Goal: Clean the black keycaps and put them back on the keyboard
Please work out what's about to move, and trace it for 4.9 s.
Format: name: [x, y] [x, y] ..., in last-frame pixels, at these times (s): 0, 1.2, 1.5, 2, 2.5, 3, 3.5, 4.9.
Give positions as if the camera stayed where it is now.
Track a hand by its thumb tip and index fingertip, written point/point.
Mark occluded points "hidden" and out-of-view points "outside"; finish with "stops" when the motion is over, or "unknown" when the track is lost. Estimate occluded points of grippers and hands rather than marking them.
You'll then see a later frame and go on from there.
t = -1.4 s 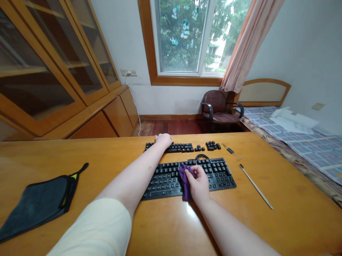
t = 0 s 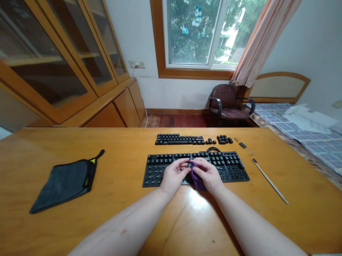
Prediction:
left hand: [189, 169]/[189, 161] [191, 170]/[190, 164] [189, 169]/[186, 162] [190, 170]/[190, 163] [189, 169]/[191, 166] [189, 169]/[189, 164] [191, 171]/[189, 165] [189, 173]/[193, 171]
right hand: [194, 169]/[191, 164] [194, 167]/[193, 167] [195, 165]/[194, 164] [194, 167]/[191, 166] [194, 169]/[193, 169] [194, 167]/[194, 168] [194, 167]/[192, 167] [191, 172]/[194, 171]

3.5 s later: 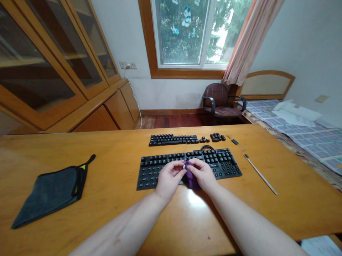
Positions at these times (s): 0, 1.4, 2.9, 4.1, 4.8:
black keycap: [185, 166] hidden [178, 160] stops
left hand: [185, 171]/[183, 165] [183, 173]/[187, 170] [177, 165]/[179, 160] [174, 166]/[177, 163] [176, 168]/[178, 165]
right hand: [188, 166]/[186, 167] [185, 171]/[188, 170] [197, 157]/[195, 159] stops

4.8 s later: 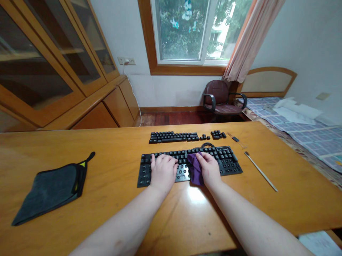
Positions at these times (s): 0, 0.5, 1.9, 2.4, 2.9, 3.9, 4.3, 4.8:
purple cleaning cloth: [195, 169] [195, 169] [195, 169] [194, 169] [190, 172] [186, 171] [189, 174] [190, 175]
black keycap: hidden hidden hidden [186, 147] [181, 160] hidden hidden [185, 165]
left hand: [176, 165]/[178, 163] [176, 171]/[177, 163] [174, 132]/[172, 132] [189, 150]/[185, 144] [180, 161]/[179, 158] [186, 169]/[181, 170] [185, 167]/[181, 167] [185, 166]/[180, 166]
right hand: [197, 154]/[195, 157] [197, 154]/[195, 156] [196, 155]/[194, 158] [194, 156]/[193, 156] [190, 163]/[187, 157] [184, 173]/[182, 163] [185, 169]/[184, 165] [188, 167]/[185, 164]

